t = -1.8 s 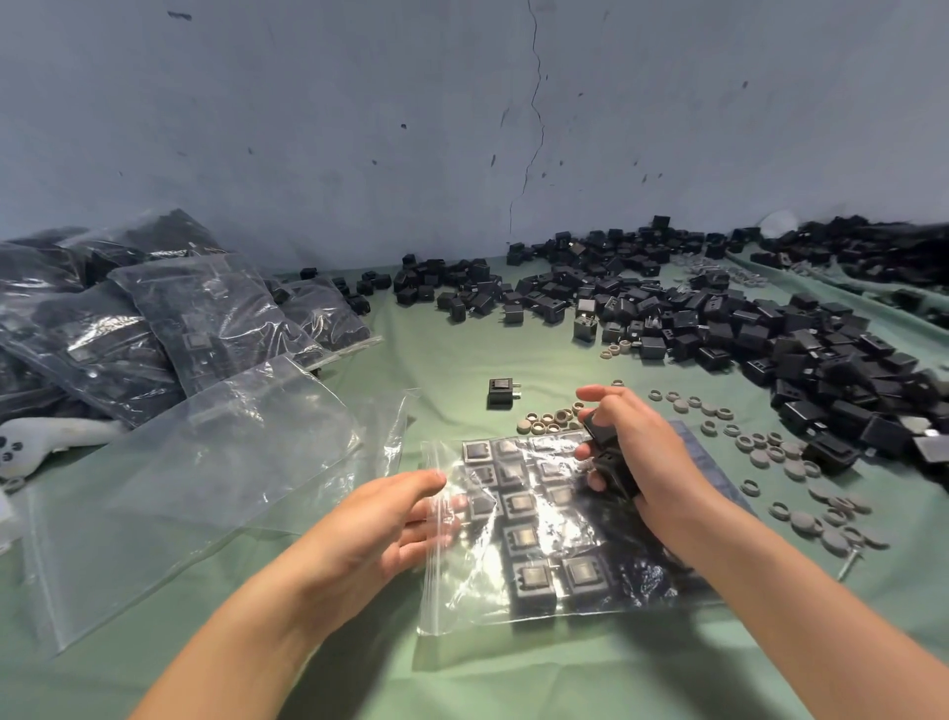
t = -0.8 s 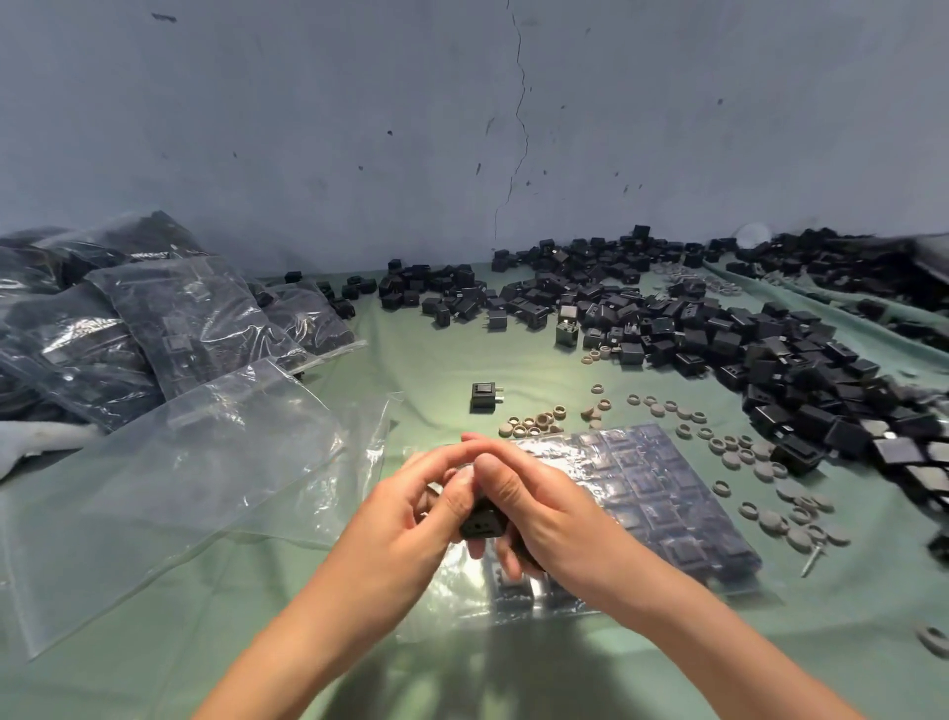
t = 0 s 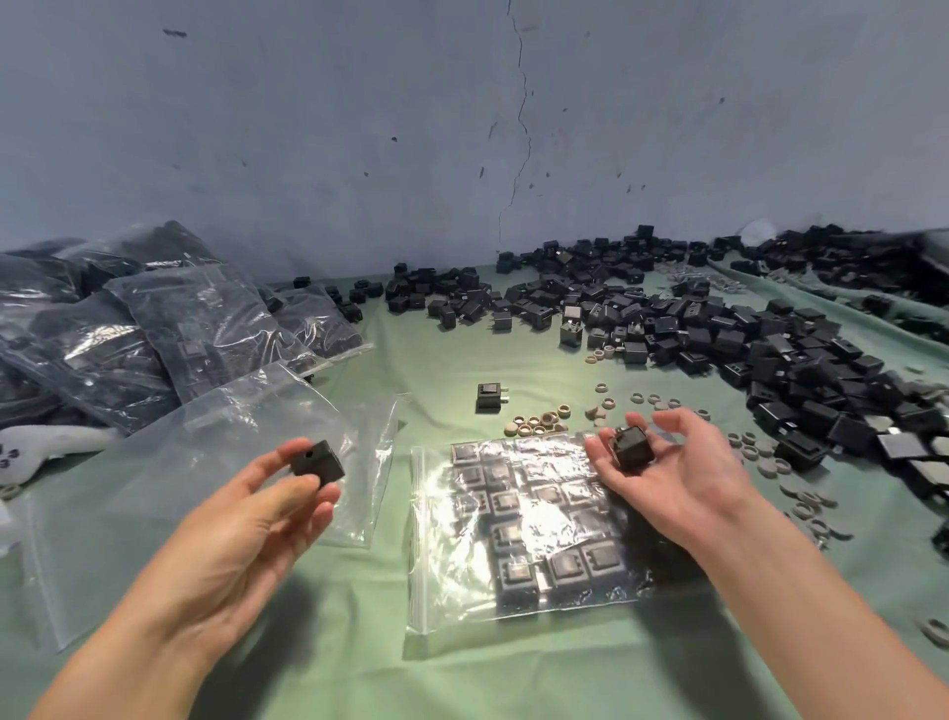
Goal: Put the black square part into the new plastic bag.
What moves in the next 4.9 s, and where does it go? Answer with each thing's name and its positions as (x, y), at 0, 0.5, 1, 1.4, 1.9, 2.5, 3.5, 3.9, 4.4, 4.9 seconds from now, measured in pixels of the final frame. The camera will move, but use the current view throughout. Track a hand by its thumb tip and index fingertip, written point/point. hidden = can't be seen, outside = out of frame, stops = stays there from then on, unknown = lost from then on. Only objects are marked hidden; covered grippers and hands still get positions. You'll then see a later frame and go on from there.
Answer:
black square part: (317, 465) (405, 534) (445, 548) (466, 544) (478, 536) stops
black square part: (633, 448) (646, 416) (632, 415) (626, 415) (595, 411) (461, 484) (426, 566) (442, 570) (474, 580) (479, 578)
left hand: (314, 482)/(314, 446) (406, 543)/(410, 503) (397, 531)/(402, 500) (424, 522)/(423, 499) (410, 512)/(406, 488) (450, 486)/(467, 473) (417, 545)/(428, 559) (423, 530)/(420, 496) (432, 532)/(422, 499) (439, 533)/(433, 511)
right hand: (635, 411)/(619, 404) (638, 417)/(632, 409) (627, 416)/(620, 411) (622, 416)/(619, 405) (598, 409)/(591, 398) (463, 509)/(450, 453) (552, 427)/(551, 388) (557, 424)/(559, 381) (589, 413)/(597, 363) (721, 417)/(746, 385)

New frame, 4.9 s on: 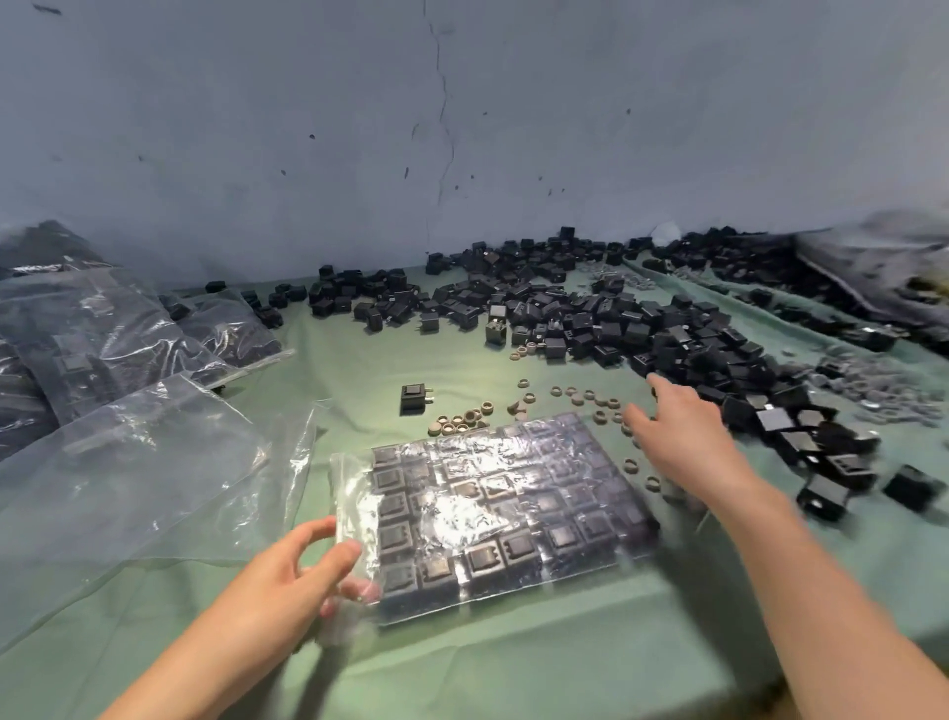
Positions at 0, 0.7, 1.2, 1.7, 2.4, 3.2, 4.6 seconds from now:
handful of black square parts: hidden hidden (690, 388) (686, 385) (681, 381) (647, 357) (558, 434)
left hand: (356, 537)/(351, 516) (350, 456)/(353, 425) (326, 456)/(339, 422) (338, 456)/(324, 405) (318, 474)/(300, 403) (318, 469)/(316, 402) (302, 528)/(319, 498)
right hand: (628, 404)/(650, 372) (665, 396)/(715, 363) (652, 392)/(675, 387) (649, 390)/(674, 381) (636, 386)/(668, 385) (662, 307)/(623, 335) (556, 381)/(536, 403)

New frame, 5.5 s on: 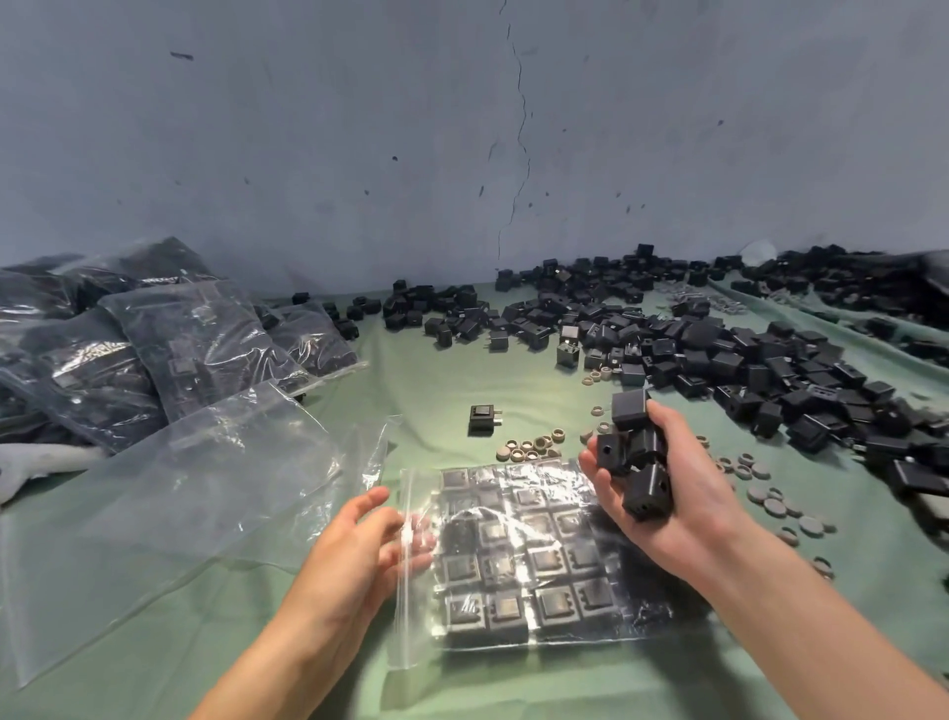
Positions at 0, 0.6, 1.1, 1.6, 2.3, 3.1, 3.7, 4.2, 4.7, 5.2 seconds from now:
clear zip bag filled with black square parts: (556, 557) (558, 555) (574, 547) (568, 552) (568, 551) (571, 550) (569, 548) stops
handful of black square parts: (635, 454) (597, 463) (581, 479) (533, 494) (566, 497) (562, 509) (562, 500) (558, 497) (557, 495) (575, 492)
black square part: (457, 534) (492, 530) (512, 515) hidden hidden hidden hidden hidden hidden hidden
black square part: hidden hidden hidden (461, 494) (416, 551) (458, 525) (476, 499) (485, 484) stops
left hand: (404, 518)/(404, 488) (451, 529)/(456, 494) (478, 505)/(485, 481) (434, 479)/(460, 472) (419, 523)/(442, 518) (434, 533)/(445, 537) (435, 504)/(440, 504) (442, 492)/(453, 481) (456, 510)/(462, 477) (462, 506)/(468, 480)
right hand: (637, 399)/(599, 428) (579, 410)/(558, 444) (557, 429)/(543, 462) (483, 511)/(478, 483) (525, 515)/(535, 470) (522, 527)/(534, 490) (520, 510)/(532, 472) (529, 511)/(536, 468) (526, 509)/(528, 459) (539, 504)/(545, 457)

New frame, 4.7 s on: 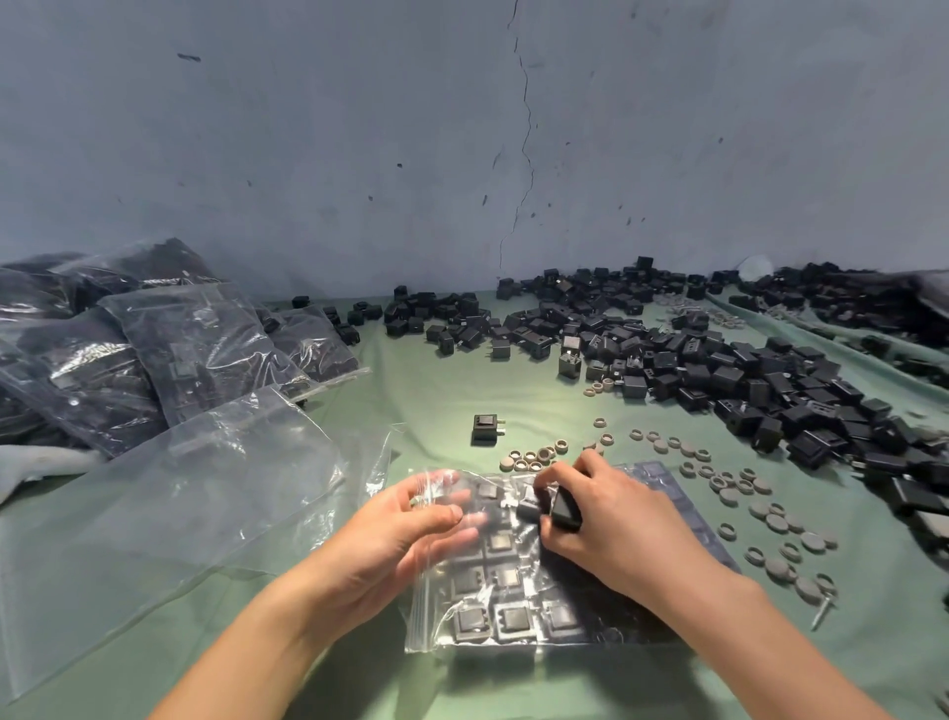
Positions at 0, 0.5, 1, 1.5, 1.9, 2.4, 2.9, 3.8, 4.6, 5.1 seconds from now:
handful of black square parts: (564, 508) (581, 505) (583, 502) (579, 508) (592, 476) (556, 484) (607, 487) (595, 500) (592, 499) hidden
black square part: (488, 493) (494, 491) (519, 506) (524, 493) hidden hidden hidden hidden hidden hidden
black square part: hidden hidden hidden hidden hidden (516, 515) (403, 506) (491, 499) (508, 499) hidden
left hand: (464, 522)/(468, 488) (470, 518)/(474, 492) (467, 539)/(479, 477) (483, 525)/(491, 471) (424, 493)/(421, 491) (536, 533)/(523, 491) (406, 523)/(403, 510) (456, 501)/(453, 476) (476, 523)/(471, 476) (490, 531)/(484, 481)
right hand: (532, 522)/(534, 471) (545, 517)/(551, 469) (546, 508)/(555, 472) (542, 515)/(549, 482) (544, 468)/(545, 467) (511, 459)/(509, 484) (574, 487)/(582, 480) (562, 500)/(574, 485) (555, 500)/(566, 476) (489, 553)/(483, 454)

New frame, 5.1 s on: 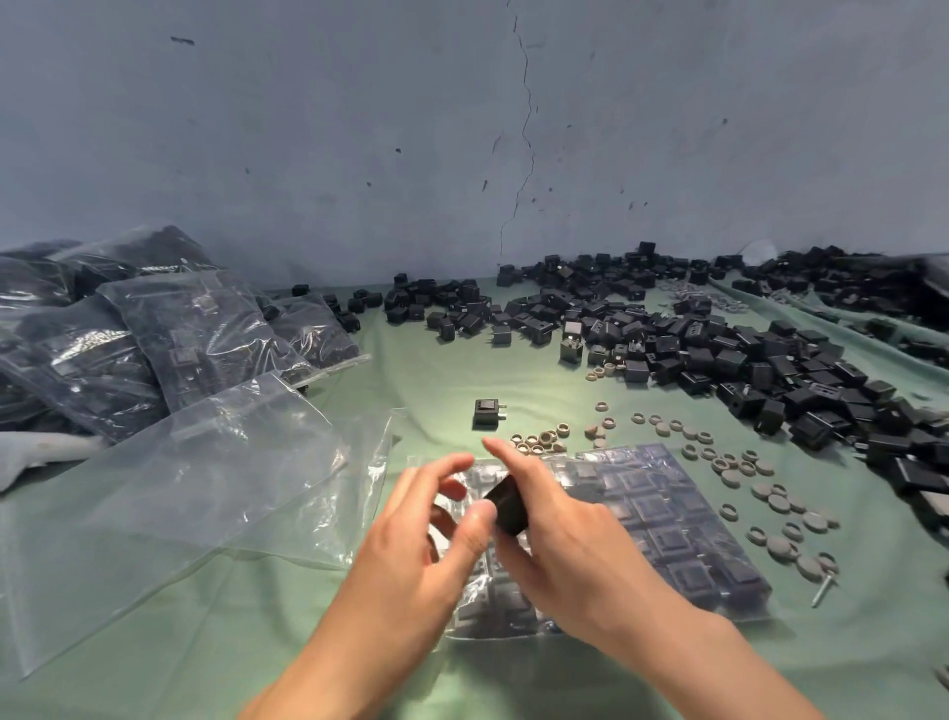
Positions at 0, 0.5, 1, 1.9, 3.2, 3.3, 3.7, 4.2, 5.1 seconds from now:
black square part: (507, 505) (480, 511) (480, 533) (447, 488) (471, 484) (471, 484) (482, 479) stops
left hand: (491, 510)/(485, 462) (503, 520)/(494, 511) (488, 511)/(495, 515) (447, 514)/(448, 478) (438, 496)/(446, 488) (442, 499)/(450, 484) (445, 491)/(452, 470) (435, 498)/(446, 475) (432, 493)/(441, 475)
right hand: (490, 534)/(484, 435) (468, 553)/(465, 454) (473, 564)/(452, 472) (571, 469)/(569, 455) (522, 514)/(504, 495) (522, 513)/(503, 494) (525, 519)/(511, 498) (523, 514)/(509, 492) (528, 520)/(516, 503)

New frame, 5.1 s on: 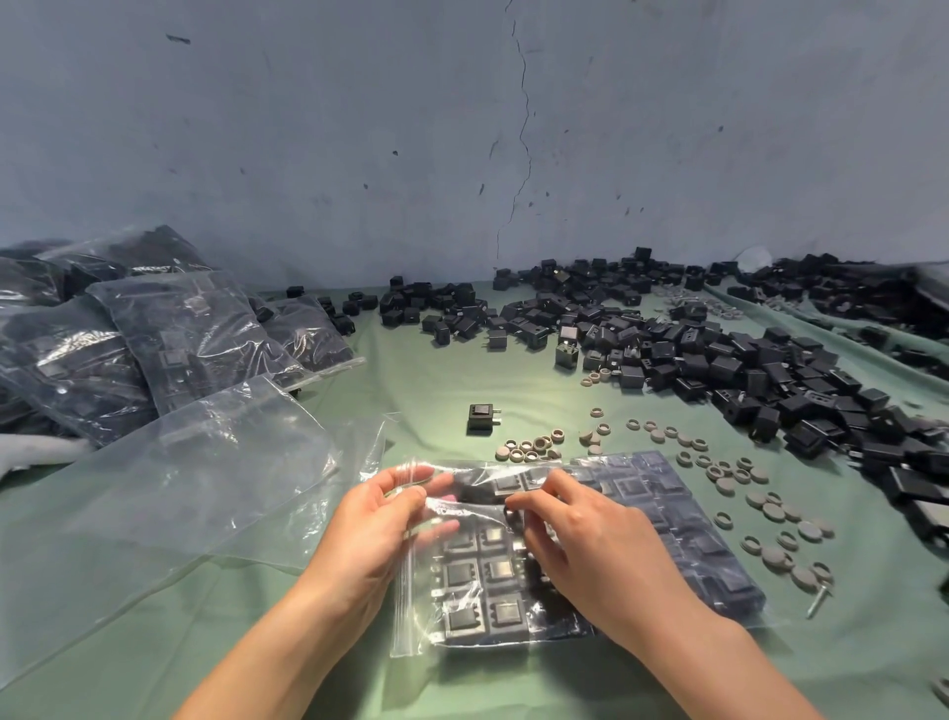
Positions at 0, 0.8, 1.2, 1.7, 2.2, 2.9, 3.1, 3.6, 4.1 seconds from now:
black square part: (473, 488) (463, 489) (459, 488) (461, 488) (460, 484) (467, 489) (477, 492) (494, 483) (486, 495)
left hand: (425, 499)/(435, 481) (442, 489)/(443, 480) (427, 494)/(439, 480) (438, 495)/(445, 474) (437, 489)/(445, 472) (435, 491)/(447, 471) (435, 495)/(446, 475) (449, 496)/(454, 477) (370, 448)/(348, 409)
right hand: (522, 528)/(510, 510) (497, 509)/(488, 444) (500, 494)/(495, 450) (574, 502)/(551, 442) (585, 489)/(563, 444) (565, 492)/(554, 446) (559, 486)/(549, 446) (527, 488)/(525, 438) (609, 378)/(557, 404)

